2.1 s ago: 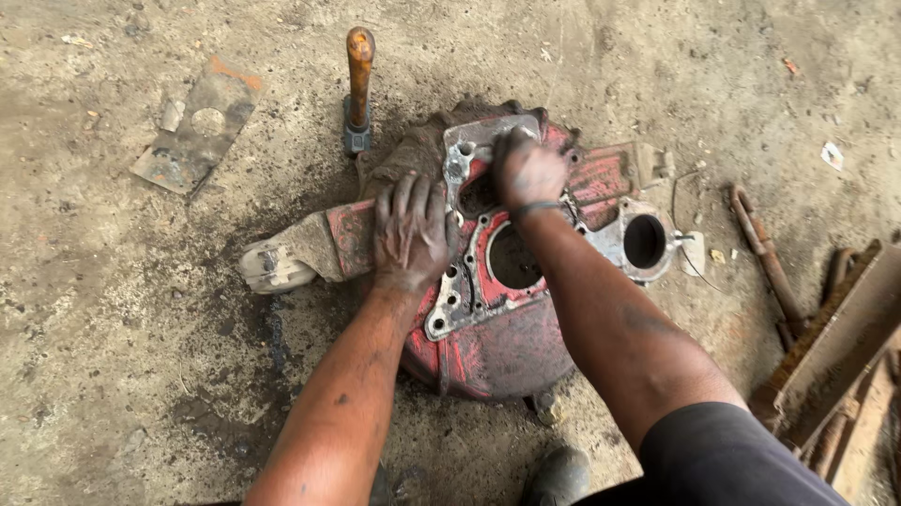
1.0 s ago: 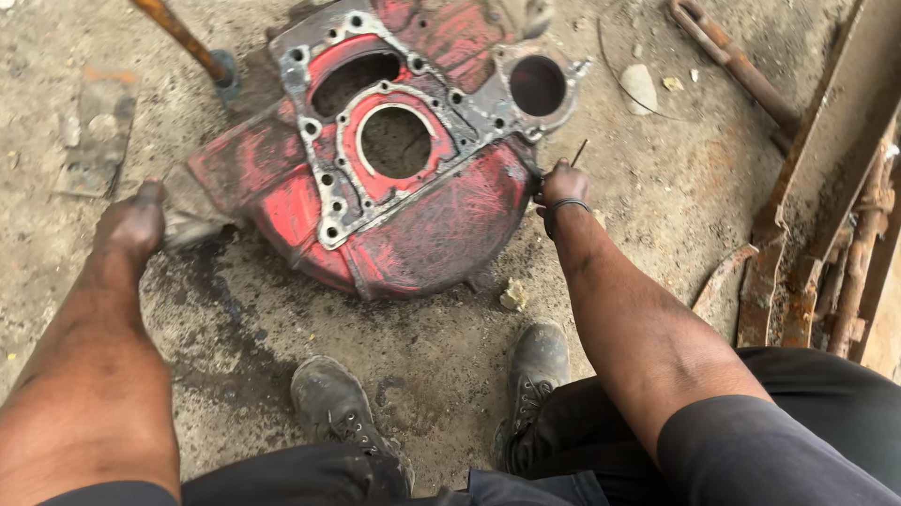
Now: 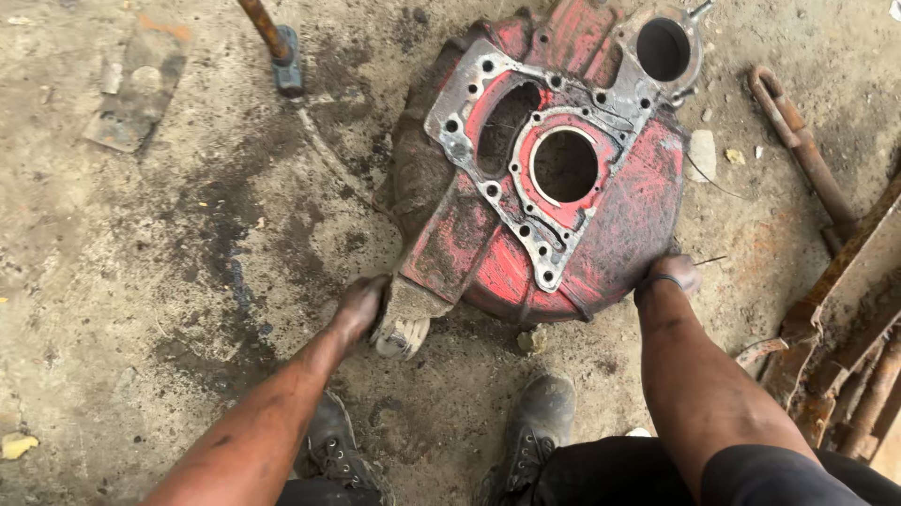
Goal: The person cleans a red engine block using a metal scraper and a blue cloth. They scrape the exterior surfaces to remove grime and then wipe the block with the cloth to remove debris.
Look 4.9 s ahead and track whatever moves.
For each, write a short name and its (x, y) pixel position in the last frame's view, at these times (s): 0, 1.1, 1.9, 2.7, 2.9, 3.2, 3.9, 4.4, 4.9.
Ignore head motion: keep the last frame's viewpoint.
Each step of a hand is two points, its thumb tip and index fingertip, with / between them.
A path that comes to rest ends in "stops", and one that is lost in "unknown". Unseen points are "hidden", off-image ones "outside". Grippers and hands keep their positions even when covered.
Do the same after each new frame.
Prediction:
red engine block housing: (542, 171) (484, 151) (482, 155) (491, 151) (491, 148) (484, 158) (484, 155) (481, 153) (483, 108)
thin metal scraper blade: (707, 261) (697, 276) (645, 247) (640, 239) (647, 242) (646, 245) (642, 253) (687, 245) (780, 121)
left hand: (387, 276)/(387, 299) (191, 157)/(177, 170) (306, 199)/(291, 213) (363, 226)/(307, 199) (358, 224)/(305, 204) (343, 224)/(297, 210) (462, 339)/(453, 342) (417, 279)/(450, 257) (375, 215)/(412, 180)
right hand: (648, 293)/(662, 276) (667, 260)/(650, 267) (632, 243)/(609, 250) (623, 243)/(605, 242) (624, 239)/(606, 241) (612, 253)/(596, 252) (616, 263)/(604, 259) (653, 236)/(643, 235) (808, 66)/(755, 62)

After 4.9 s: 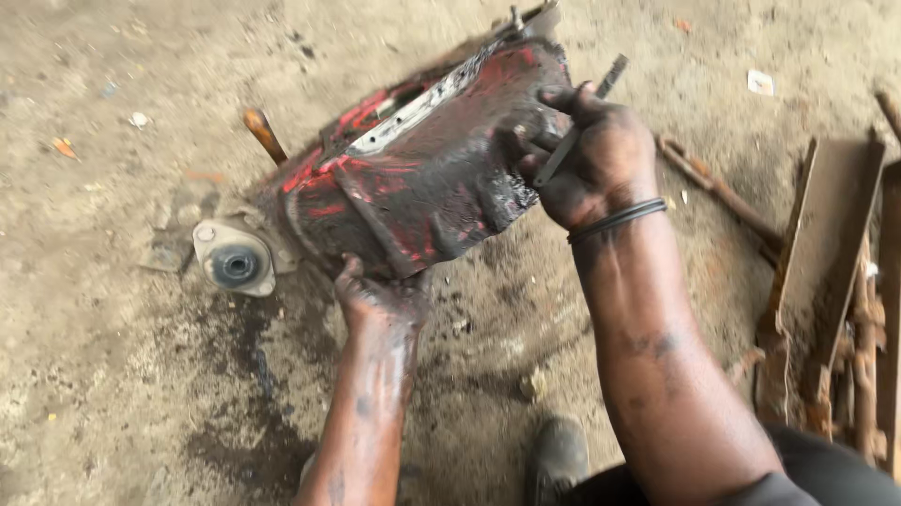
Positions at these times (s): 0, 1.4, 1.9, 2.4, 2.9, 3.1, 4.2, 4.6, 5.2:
red engine block housing: (415, 162) (295, 42) (334, 87) (346, 56) (339, 56) (340, 55) (365, 57) (367, 77) (357, 61)
thin metal scraper blade: (580, 122) hidden hidden outside hidden hidden outside outside (440, 62)
left hand: (346, 248)/(373, 221) (282, 114)/(315, 87) (340, 143)/(380, 121) (336, 74)/(234, 37) (380, 106)/(253, 66) (416, 127)/(286, 88) (445, 152)/(364, 100) (416, 118)/(330, 78) (416, 113)/(335, 73)

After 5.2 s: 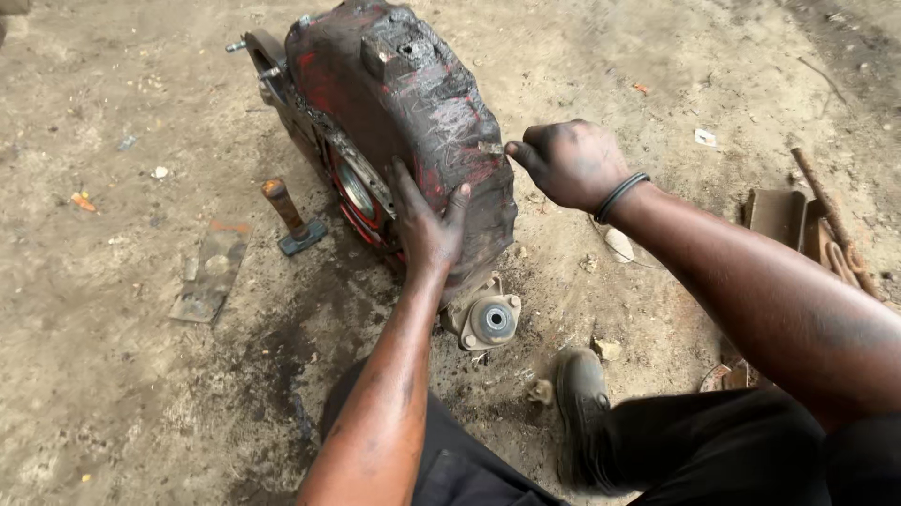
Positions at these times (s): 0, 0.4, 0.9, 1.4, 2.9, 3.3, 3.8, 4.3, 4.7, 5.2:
red engine block housing: (401, 148) (421, 145) (430, 140) stops
thin metal scraper blade: (496, 148) (503, 150) (514, 137) (508, 145) (497, 140) (514, 156) (495, 147) (502, 136) (507, 126) (514, 115)
left hand: (468, 189)/(393, 161) (474, 209)/(395, 166) (477, 202)/(408, 161) (474, 203)/(415, 162) (470, 202)/(413, 168) (468, 200)/(412, 168) (473, 202)/(416, 168) (474, 205)/(419, 168) stops
right hand: (511, 141)/(537, 162) (514, 150)/(536, 149) (513, 148)/(532, 154) (518, 144)/(539, 148) (506, 137)/(530, 146) (503, 144)/(522, 147) (490, 155)/(515, 157) (485, 158)/(507, 161) (484, 150)/(509, 152) (525, 113)/(554, 116)

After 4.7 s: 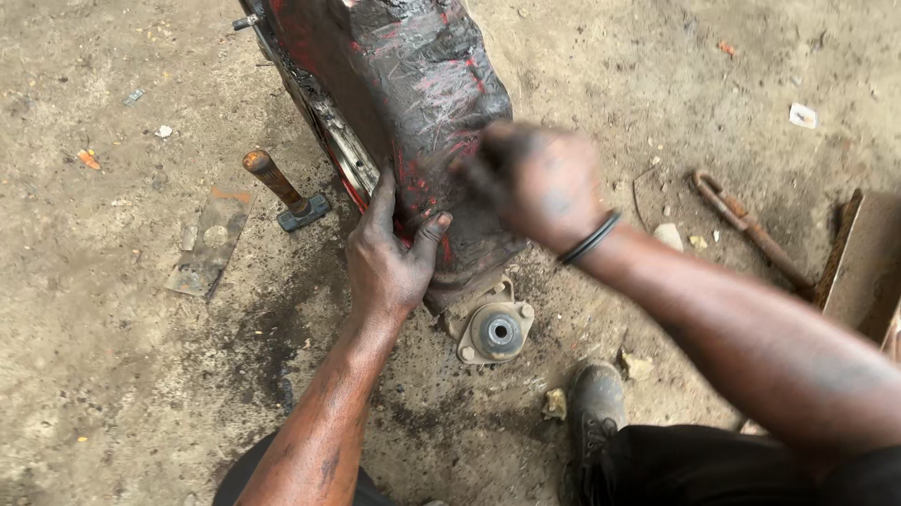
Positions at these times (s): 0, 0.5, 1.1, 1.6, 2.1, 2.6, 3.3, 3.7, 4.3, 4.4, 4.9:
thin metal scraper blade: (502, 126) (513, 111) (503, 106) (521, 119) (520, 117) (519, 118) (517, 112) (512, 121) (517, 133) (520, 113) (518, 108)
right hand: (468, 154)/(502, 159) (527, 111)/(564, 119) (528, 105)/(544, 131) (537, 118)/(564, 142) (535, 123)/(558, 147) (533, 124)/(555, 148) (524, 114)/(559, 130) (528, 119)/(564, 129) (526, 125)/(563, 130) (522, 121)/(560, 122) (527, 107)/(558, 120)

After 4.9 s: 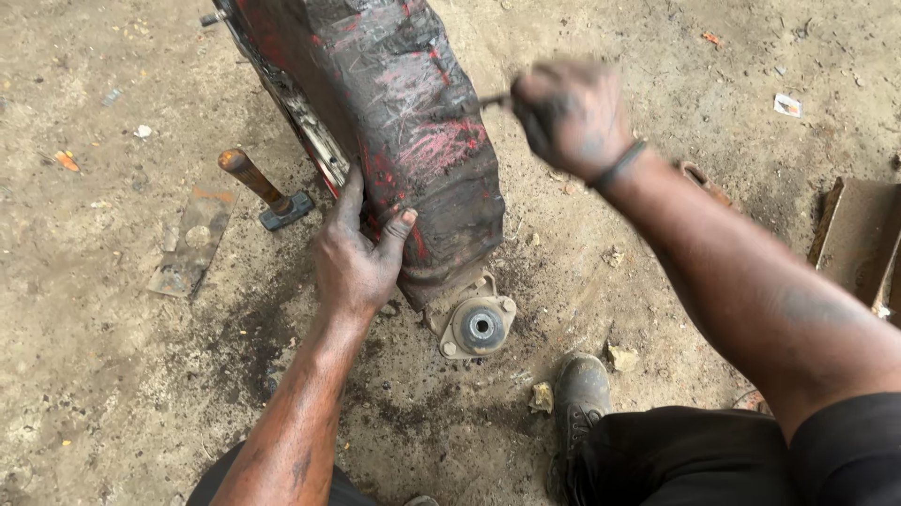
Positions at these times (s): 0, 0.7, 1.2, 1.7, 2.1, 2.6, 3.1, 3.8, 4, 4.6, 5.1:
red engine block housing: (384, 134) (385, 136) (387, 137) (388, 137) (388, 138) (383, 135) (373, 133) (363, 131) stops
thin metal scraper blade: (494, 101) (501, 105) (480, 113) (486, 115) (492, 153) hidden hidden hidden hidden hidden hidden
left hand: (412, 216)/(356, 167) (416, 215)/(356, 165) (413, 217)/(355, 164) (415, 220)/(359, 172) (413, 217)/(356, 167) (414, 220)/(354, 169) (413, 209)/(346, 169) (416, 215)/(347, 166) (389, 204)/(346, 169) (354, 192)/(346, 168) (358, 194)/(346, 170)
right hand: (503, 100)/(536, 113) (504, 110)/(528, 117) (486, 115)/(506, 112) (498, 113)/(525, 127) (497, 139)/(526, 152) (485, 155)/(508, 175) (460, 173)/(475, 190) (471, 171)/(479, 186) (469, 175)/(478, 188) (443, 193)/(453, 198) (463, 174)/(470, 186)

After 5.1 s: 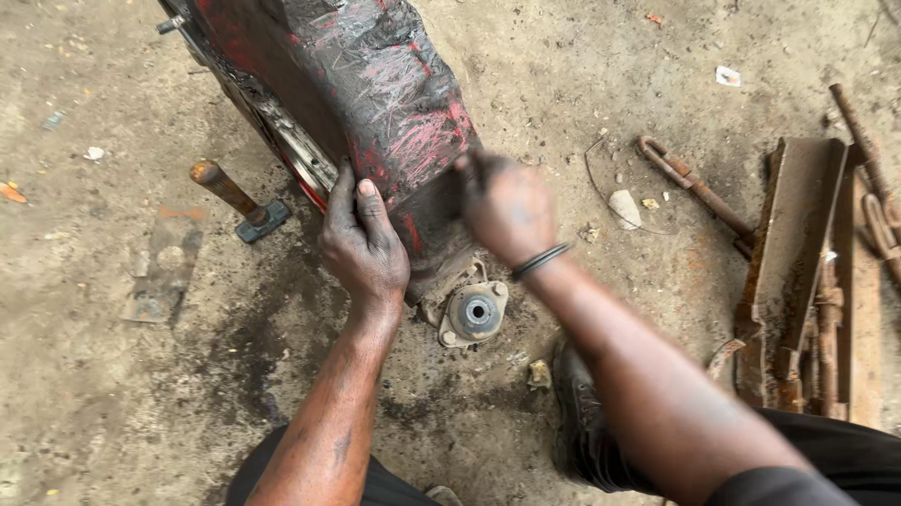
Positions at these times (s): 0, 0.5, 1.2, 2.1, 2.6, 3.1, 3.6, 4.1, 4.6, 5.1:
thin metal scraper blade: hidden hidden hidden hidden hidden (420, 132) (451, 123) (391, 141) (408, 125) (415, 120)
left hand: (366, 182)/(347, 161) (360, 183)/(343, 163) (368, 183)/(345, 160) (380, 182)/(348, 161) (389, 181)/(351, 161) (409, 199)/(350, 171) stops
right hand: (463, 157)/(468, 170) (446, 182)/(450, 190) (444, 163)/(457, 176) (448, 139)/(465, 157) (446, 118)/(462, 143) (433, 131)/(452, 138) (457, 118)/(508, 117) (425, 126)/(470, 133) (428, 114)/(477, 122) (415, 128)/(460, 131)

